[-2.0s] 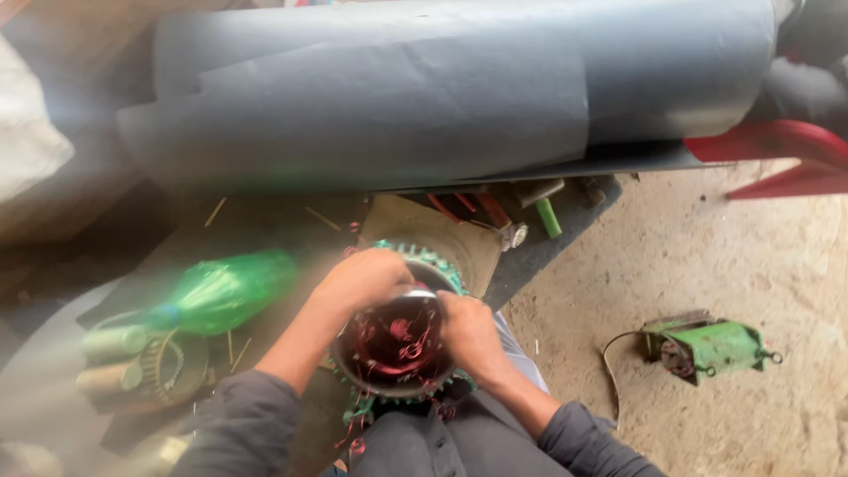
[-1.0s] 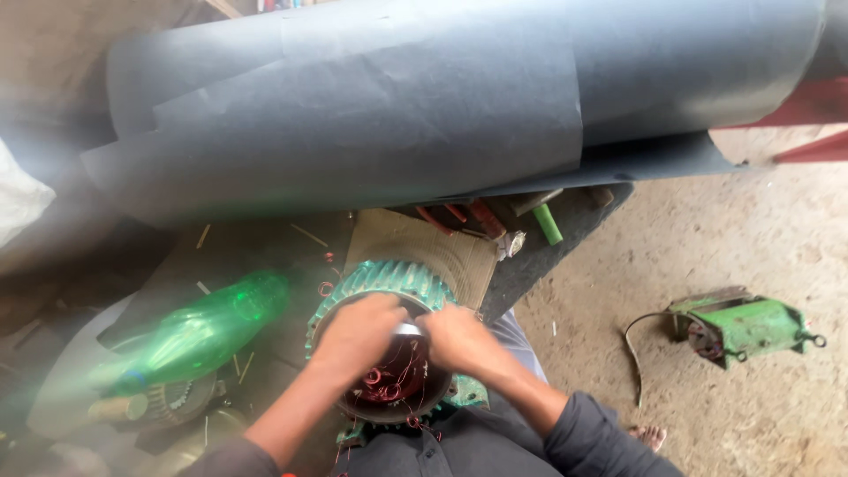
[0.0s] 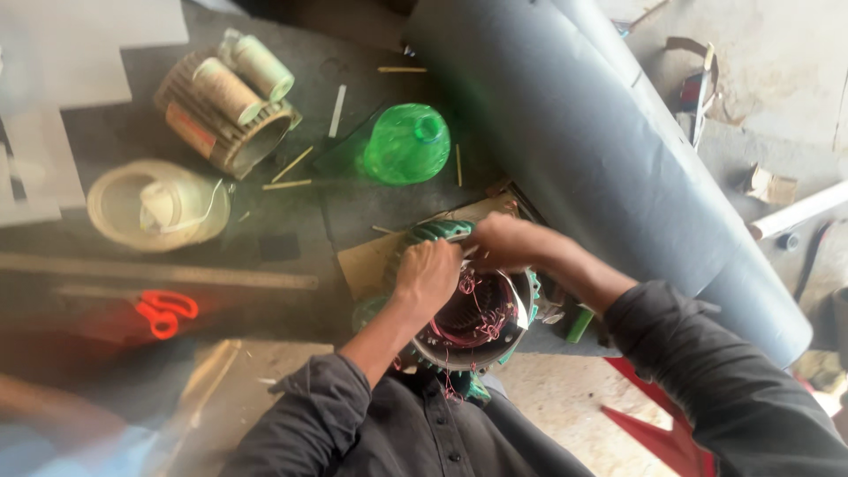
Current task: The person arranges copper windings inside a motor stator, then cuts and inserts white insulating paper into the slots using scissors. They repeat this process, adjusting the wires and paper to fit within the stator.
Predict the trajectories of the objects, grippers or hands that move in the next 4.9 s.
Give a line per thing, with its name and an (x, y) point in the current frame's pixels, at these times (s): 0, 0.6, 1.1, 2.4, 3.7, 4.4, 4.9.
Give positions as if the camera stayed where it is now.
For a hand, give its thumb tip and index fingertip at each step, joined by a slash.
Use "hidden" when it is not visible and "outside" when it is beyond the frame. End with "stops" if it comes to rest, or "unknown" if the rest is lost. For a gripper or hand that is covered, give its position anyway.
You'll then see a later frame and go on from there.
white insulating paper piece: (466, 249) hidden hidden (476, 265) (451, 259) (526, 298) (459, 152)
right hand: (467, 263)/(459, 257) (476, 260)/(478, 267) (466, 269)/(468, 269) (499, 296)/(497, 273) (468, 263)/(478, 266) (563, 286)/(580, 300) (473, 203)/(502, 195)

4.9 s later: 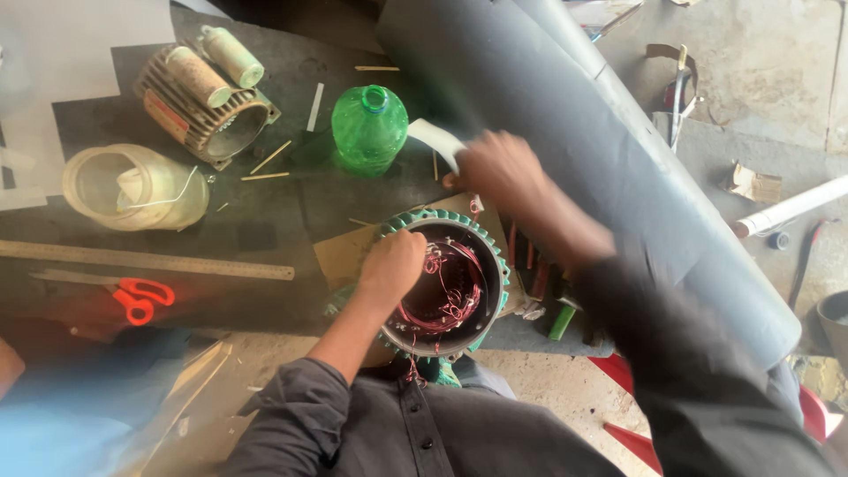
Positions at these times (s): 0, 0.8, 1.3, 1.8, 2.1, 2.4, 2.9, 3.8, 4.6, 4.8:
green motor stator with copper windings: (439, 284) (428, 280) (428, 280) (428, 280) (428, 280) (428, 280) (433, 281) (419, 276) stops
white insulating paper piece: (437, 140) (412, 151) stops
red-handled scissors: (118, 288) (118, 288) (131, 292) (339, 428) (420, 438) (451, 449) (394, 390) (418, 356) (415, 356) (432, 359)
left hand: (420, 247)/(415, 254) (335, 230)/(342, 217) (151, 266)/(90, 278) (308, 451)/(347, 409) (419, 468)/(433, 459) outside/(470, 475) (462, 290)/(469, 274) (447, 292)/(456, 263) (455, 291)/(455, 258) (455, 290)/(456, 256)
right hand: (450, 187)/(478, 181) (514, 252)/(523, 260) (486, 289)/(503, 275) (394, 435)/(385, 424) outside/(440, 473) outside/(442, 476) (392, 412)/(389, 411) (406, 375)/(408, 386) (407, 375)/(409, 388) (419, 380)/(433, 394)

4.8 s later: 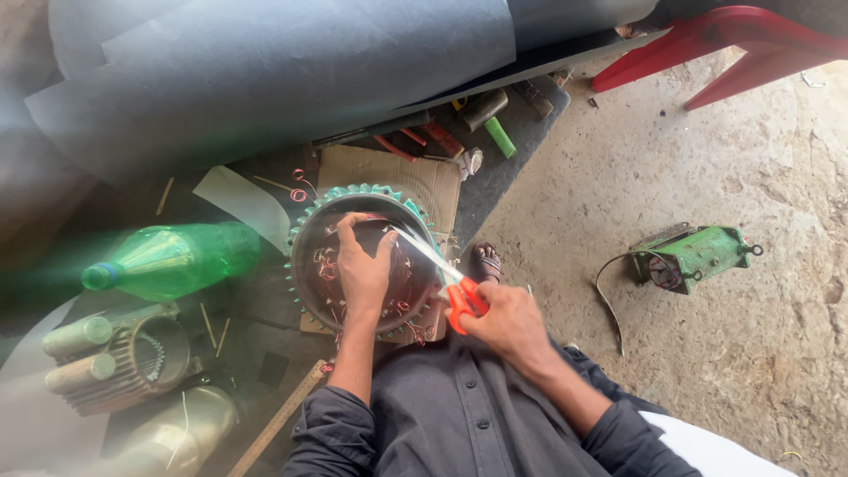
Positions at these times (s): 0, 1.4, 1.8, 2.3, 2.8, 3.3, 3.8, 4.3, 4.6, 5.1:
red-handled scissors: (456, 281) (450, 252) (450, 233) (440, 222) (425, 222) (412, 202) (399, 193) (391, 186) (377, 185) (357, 190)
left hand: (395, 234)/(363, 217) (350, 222)/(344, 211) (361, 226)/(329, 212) (376, 249)/(328, 233) (384, 256)/(356, 246) (374, 258)/(335, 250) (367, 261)/(339, 255) (378, 260)/(349, 253) (374, 254)/(347, 251) (369, 253)/(344, 250)
right hand: (452, 313)/(479, 302) (456, 271)/(480, 270) (460, 253)/(473, 238) (460, 236)/(476, 224) (443, 240)/(447, 220) (450, 208)/(433, 193) (429, 193)/(433, 182) (435, 169)/(435, 158) (417, 169)/(406, 155) (397, 172)/(389, 150)

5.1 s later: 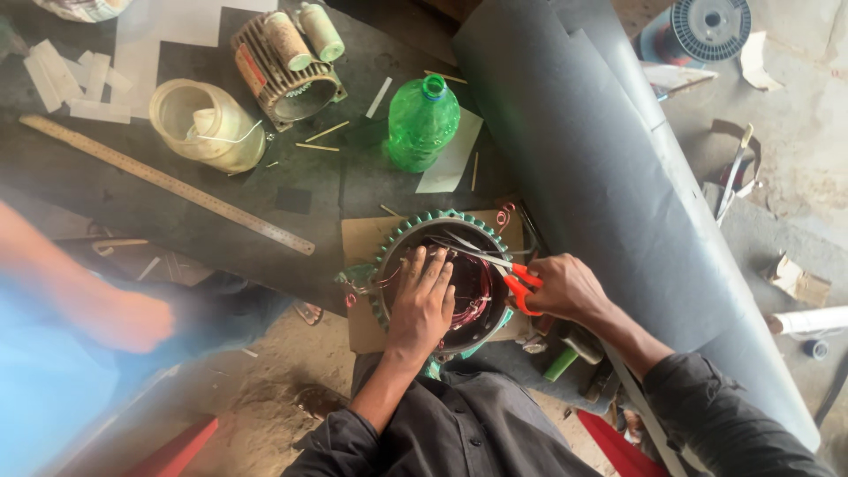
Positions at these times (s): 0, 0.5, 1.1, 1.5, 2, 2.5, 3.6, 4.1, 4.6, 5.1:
green motor stator with copper windings: (441, 285) (445, 285) (447, 287) (443, 284) (446, 289) (450, 288) (439, 256) (457, 280) (445, 286) (440, 288)
red-handled scissors: (507, 268) (518, 263) (516, 247) (506, 250) (498, 247) (504, 246) (546, 338) (529, 284) stops
black paper strip: hidden hidden (439, 242) (439, 242) (457, 237) (460, 235) (272, 227) stops
left hand: (453, 287)/(449, 263) (453, 287)/(450, 266) (461, 290)/(454, 272) (464, 291)/(458, 277) (441, 235)/(443, 226) (444, 221)/(441, 225) (378, 259)/(369, 239) (483, 294)/(495, 269) (451, 276)/(469, 282) (457, 286)/(465, 288)
right hand: (524, 294)/(537, 281) (549, 284)/(543, 270) (544, 268)/(552, 255) (530, 261)/(541, 252) (508, 268)/(529, 255) (510, 265)/(536, 255) (526, 348)/(548, 335) (523, 338)/(526, 322) (457, 334)/(469, 325) (454, 341)/(458, 328)

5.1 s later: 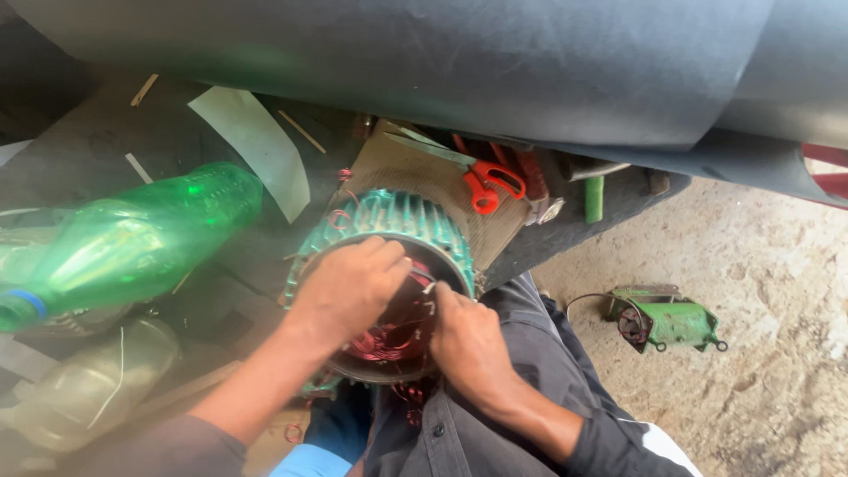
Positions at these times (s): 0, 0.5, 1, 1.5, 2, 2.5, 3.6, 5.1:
green motor stator with copper windings: (380, 291) (389, 291) (393, 291) (393, 290) (409, 291) (420, 287) (411, 291) (393, 320)
left hand: (387, 282)/(397, 273) (374, 257)/(375, 247) (366, 248)/(367, 243) (300, 244)/(305, 223) (314, 239)/(316, 250) (315, 263)/(320, 270) (252, 294)/(344, 258) (266, 397)/(317, 323)
right hand: (446, 313)/(439, 296) (447, 283)/(446, 282) (411, 256)/(402, 249) (474, 271)/(452, 272) (436, 274)/(426, 284) (452, 271)/(446, 285) (550, 208)/(546, 233) (418, 177)/(427, 177)

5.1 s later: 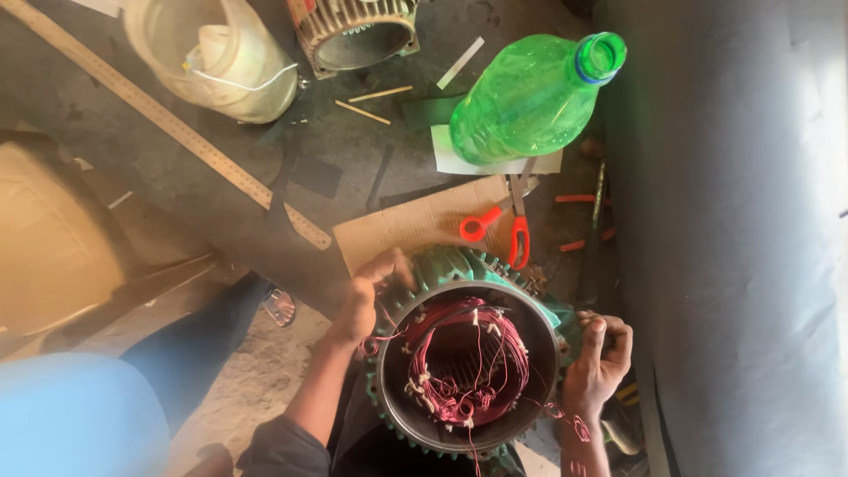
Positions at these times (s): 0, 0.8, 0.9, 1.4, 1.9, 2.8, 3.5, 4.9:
green motor stator with copper windings: (466, 355) (484, 362) (485, 362) (492, 361) (492, 367) (484, 358) (508, 362) (514, 383)
left hand: (351, 277)/(415, 280) (356, 301)/(391, 303) (343, 285)/(388, 292) (434, 268)/(438, 242) (519, 309)/(533, 293) (414, 339)/(428, 308) (422, 394)/(423, 354) (452, 421)/(444, 402)
right hand: (598, 318)/(592, 322) (573, 275)/(572, 277) (572, 279)/(581, 265) (578, 420)/(560, 401) (582, 449)/(550, 436) (608, 393)/(578, 406) (635, 341)/(609, 334) (646, 355)/(666, 345)

